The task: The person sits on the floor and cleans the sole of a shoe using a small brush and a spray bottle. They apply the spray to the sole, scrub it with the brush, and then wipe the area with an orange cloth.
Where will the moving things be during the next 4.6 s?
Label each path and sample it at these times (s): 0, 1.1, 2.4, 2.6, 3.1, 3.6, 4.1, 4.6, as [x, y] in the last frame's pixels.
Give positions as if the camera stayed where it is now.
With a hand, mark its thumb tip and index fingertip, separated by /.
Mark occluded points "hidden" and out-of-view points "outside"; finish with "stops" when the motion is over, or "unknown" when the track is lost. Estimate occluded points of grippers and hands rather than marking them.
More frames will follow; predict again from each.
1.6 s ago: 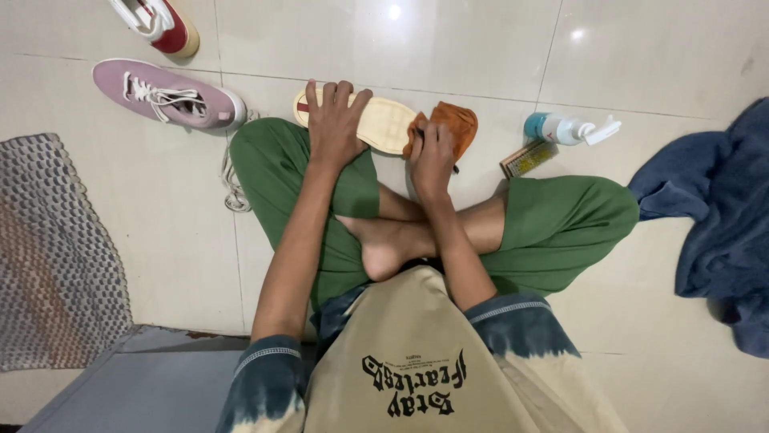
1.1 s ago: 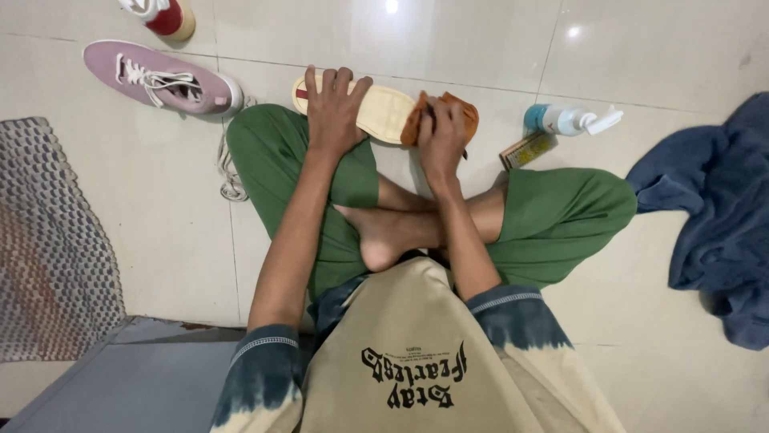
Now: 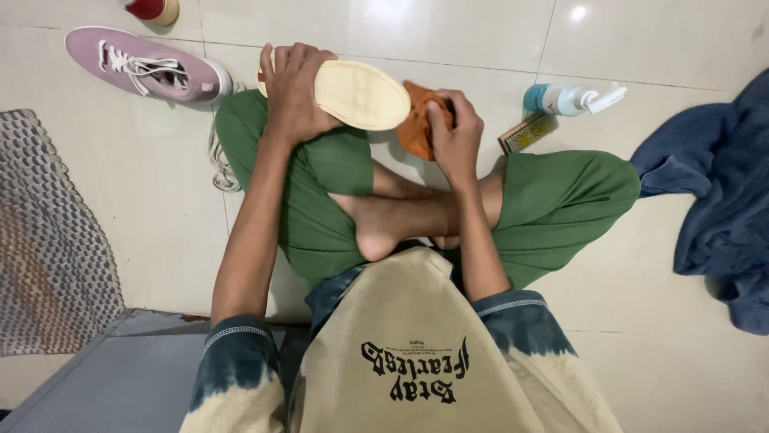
sneaker with cream sole and red trim: [339, 91] [341, 105] [342, 80] [338, 78] [333, 86] [330, 81] [333, 93] [325, 84]
orange cloth: [419, 120] [407, 133] [401, 128] [395, 125] [398, 109] [393, 118] [369, 68] [391, 100]
thin black pen-like brush: [449, 108] [430, 113] [436, 115] [431, 107] [432, 86] [429, 98] [380, 40] [426, 79]
left hand: [360, 113]/[333, 59] [359, 122]/[341, 74] [362, 100]/[332, 48] [362, 101]/[328, 47] [359, 109]/[328, 57] [356, 107]/[324, 52] [351, 116]/[332, 63] [349, 106]/[321, 53]
right hand: [434, 103]/[433, 100] [411, 116]/[413, 114] [418, 103]/[423, 89] [410, 101]/[419, 79] [408, 75]/[421, 100] [409, 87]/[414, 109] [353, 46]/[362, 57] [404, 67]/[408, 86]

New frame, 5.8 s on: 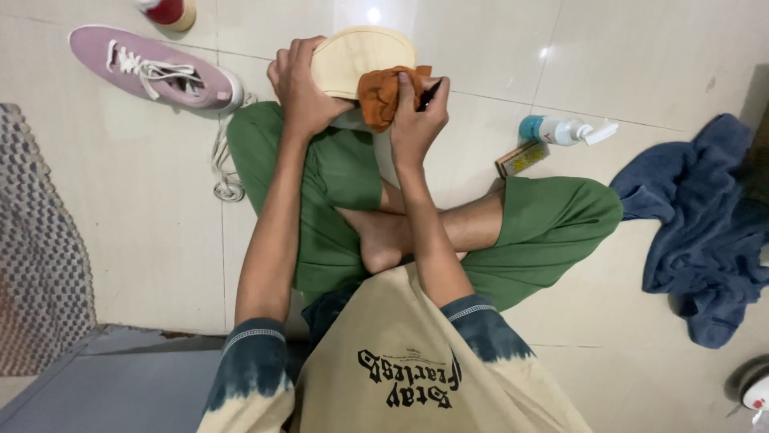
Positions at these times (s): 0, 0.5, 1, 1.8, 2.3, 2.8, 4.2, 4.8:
sneaker with cream sole and red trim: [348, 66] [349, 58] [352, 66] [391, 129] [402, 133] [401, 135] [340, 67] [288, 75]
orange cloth: [382, 94] [382, 105] [397, 88] [501, 180] [495, 170] [494, 182] [474, 119] [443, 33]
thin black pen-like brush: [429, 95] [413, 106] [411, 101] [525, 178] [522, 163] [516, 165] [436, 135] [417, 71]
left hand: [362, 92]/[326, 43] [365, 86]/[321, 38] [365, 97]/[325, 44] [391, 157]/[393, 104] [402, 163]/[401, 107] [396, 160]/[397, 112] [365, 111]/[308, 63] [327, 122]/[259, 78]
right hand: [408, 76]/[416, 92] [405, 95]/[403, 82] [407, 79]/[404, 85] [514, 166]/[522, 160] [506, 161]/[516, 153] [510, 159]/[514, 145] [435, 149]/[438, 148] [422, 83]/[434, 35]

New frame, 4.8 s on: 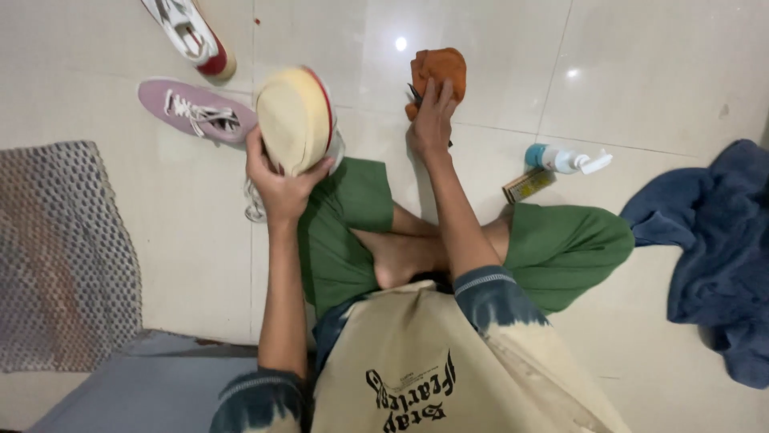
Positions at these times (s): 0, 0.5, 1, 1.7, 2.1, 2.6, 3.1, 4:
sneaker with cream sole and red trim: [296, 120] [308, 121] [318, 130] [310, 140] [387, 153] [391, 158] [405, 172] [398, 151]
orange cloth: [439, 75] [342, 75] [465, 128] [386, 106] [477, 116] stops
thin black pen-like brush: [421, 106] [380, 127] hidden hidden [518, 157] [552, 201] [556, 249] [561, 245]
left hand: [327, 157]/[272, 123] [337, 159]/[275, 117] [343, 170]/[287, 127] [332, 179]/[276, 136] [387, 186]/[369, 130] [381, 184]/[371, 137] [397, 205]/[385, 149] [387, 178]/[386, 129]
right hand: [426, 116]/[435, 74] [333, 125]/[335, 96] [447, 159]/[459, 129] [397, 133]/[390, 105] [518, 142]/[519, 122] [588, 191]/[552, 178] [588, 233]/[548, 212] [565, 218]/[530, 214]

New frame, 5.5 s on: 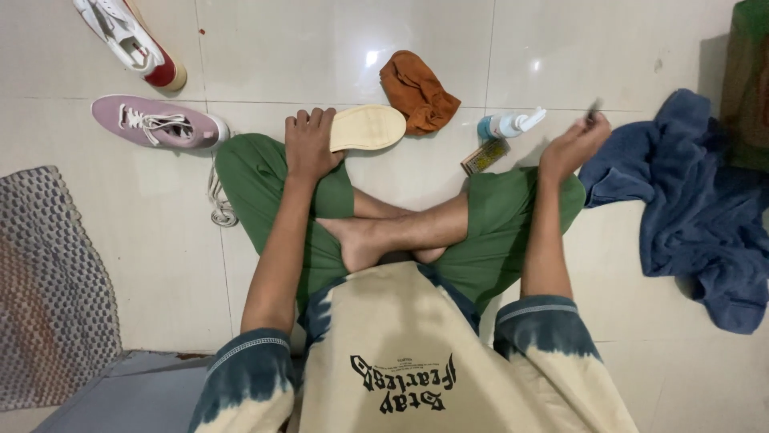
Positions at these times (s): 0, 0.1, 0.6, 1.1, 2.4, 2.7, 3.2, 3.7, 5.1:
orange cloth: [418, 93] [418, 93] [418, 93] [418, 93] [418, 93] [418, 93] [451, 78] [459, 98] [459, 98]
thin black pen-like brush: [591, 117] [593, 148] [427, 149] [324, 95] [302, 86] stops
spray bottle with blue label: [506, 125] [506, 125] [506, 125] [506, 125] [432, 108] [400, 89] [458, 82] [409, 181] [404, 219]
left hand: [338, 153]/[332, 111] [338, 151]/[331, 112] [342, 159]/[338, 121] [341, 160]/[337, 121] [344, 160]/[337, 123] [346, 162]/[338, 122] [345, 162]/[338, 122] [343, 155]/[333, 120] [340, 151]/[317, 115]
right hand: [585, 121]/[597, 112] [589, 149]/[602, 140] [433, 144]/[436, 146] [342, 90]/[352, 85] [410, 114]/[442, 98] [385, 104]/[412, 77] [441, 92]/[474, 77] [413, 170]/[418, 168] [392, 217]/[420, 167]

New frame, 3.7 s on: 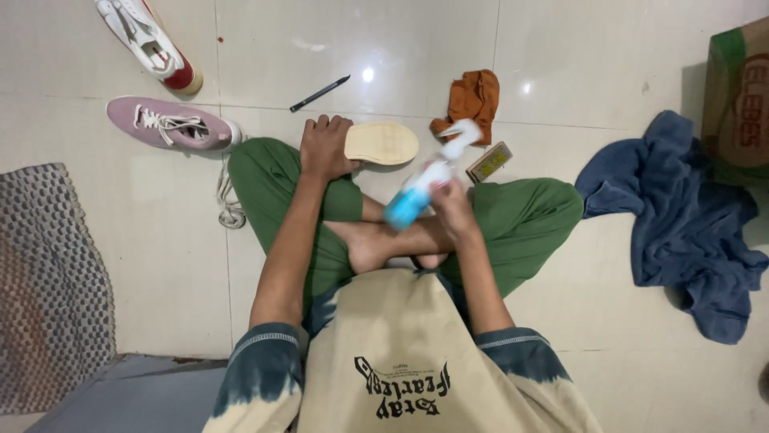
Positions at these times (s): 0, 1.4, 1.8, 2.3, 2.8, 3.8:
sneaker with cream sole and red trim: [367, 143] [359, 127] stops
spray bottle with blue label: [424, 184] [430, 213] [424, 210] [409, 201] [401, 187] [399, 186]
left hand: [356, 160]/[349, 126] [355, 155]/[335, 120] stops
right hand: [427, 174]/[431, 174] [417, 214]/[441, 168] [406, 200]/[428, 163] [389, 186]/[403, 152] [384, 170]/[393, 137] [380, 171]/[387, 140]

